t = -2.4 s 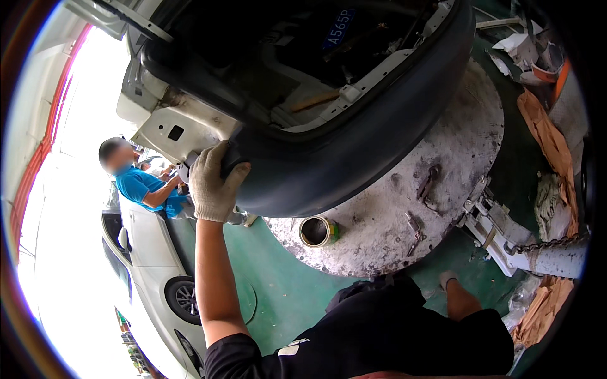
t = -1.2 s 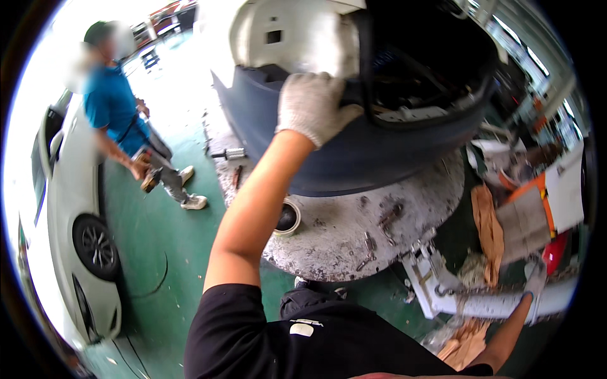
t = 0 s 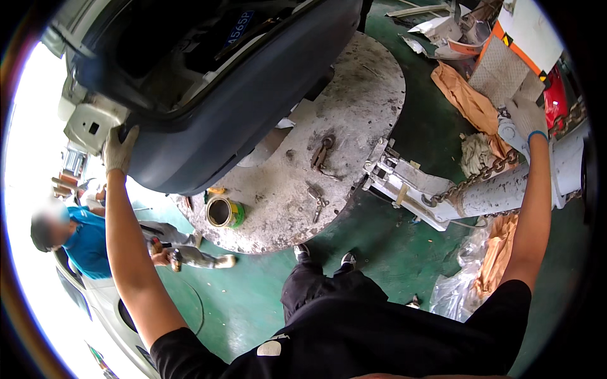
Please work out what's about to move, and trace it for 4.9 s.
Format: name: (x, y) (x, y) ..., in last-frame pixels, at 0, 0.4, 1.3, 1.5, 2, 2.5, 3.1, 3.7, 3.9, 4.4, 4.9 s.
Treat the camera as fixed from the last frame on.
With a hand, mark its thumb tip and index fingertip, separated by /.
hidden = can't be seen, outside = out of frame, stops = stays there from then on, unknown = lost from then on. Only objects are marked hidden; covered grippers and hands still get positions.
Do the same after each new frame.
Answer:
dark gray rear bumper: (261, 99) (261, 99) (261, 99) (261, 99) (261, 99) (261, 99) (261, 99) (328, 49) (312, 53) (309, 56) (298, 59)
left hand: (135, 127)/(121, 127) (136, 128)/(121, 128) (138, 155)/(123, 151) (139, 159)/(127, 157) (143, 166)/(132, 166) (210, 110)/(190, 117) outside outside outside outside outside
right hand: (515, 104)/(517, 103) (509, 99)/(516, 108) (517, 124)/(523, 132) (512, 124)/(518, 131) (507, 127)/(511, 133) (502, 147)/(508, 151) (490, 123)/(491, 139) outside outside stops

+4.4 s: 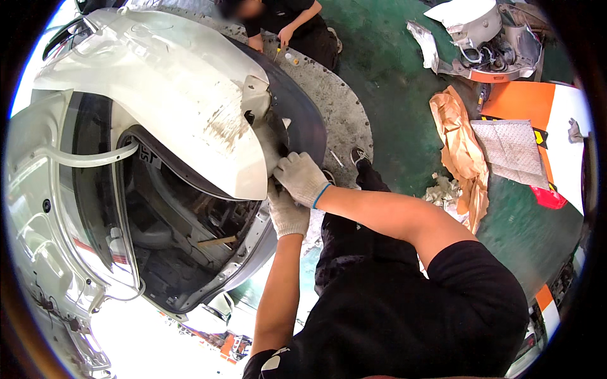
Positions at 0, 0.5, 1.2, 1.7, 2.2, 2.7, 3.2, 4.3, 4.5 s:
dark gray rear bumper: (266, 248) (259, 251) (258, 251) (251, 265) (248, 267) (261, 255) (272, 241) (279, 203) (279, 203)
left hand: (306, 194)/(288, 174) (301, 189)/(286, 173) (302, 191)/(288, 182) (298, 195)/(286, 202) (294, 192)/(283, 200) (300, 188)/(290, 190) (328, 230)/(321, 226) (315, 275)/(320, 272) (319, 280)/(324, 277)
right hand: (286, 182)/(284, 176) (284, 181)/(281, 176) (287, 182)/(283, 176) (297, 173)/(289, 163) (279, 128)/(294, 92) (286, 130)/(297, 94) (299, 109)/(304, 86) unknown

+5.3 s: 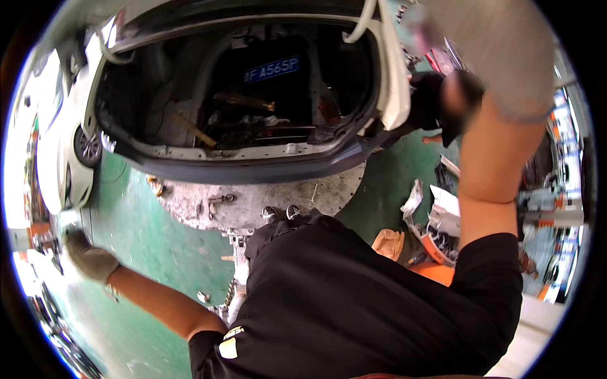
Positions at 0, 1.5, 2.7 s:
white car trunk lid: (237, 6) (262, 85) (255, 84)
left hand: (71, 242)/(68, 230) (209, 73)/(205, 55) (212, 94)/(207, 72)
right hand: outside (273, 171)/(274, 174) (263, 171)/(263, 176)

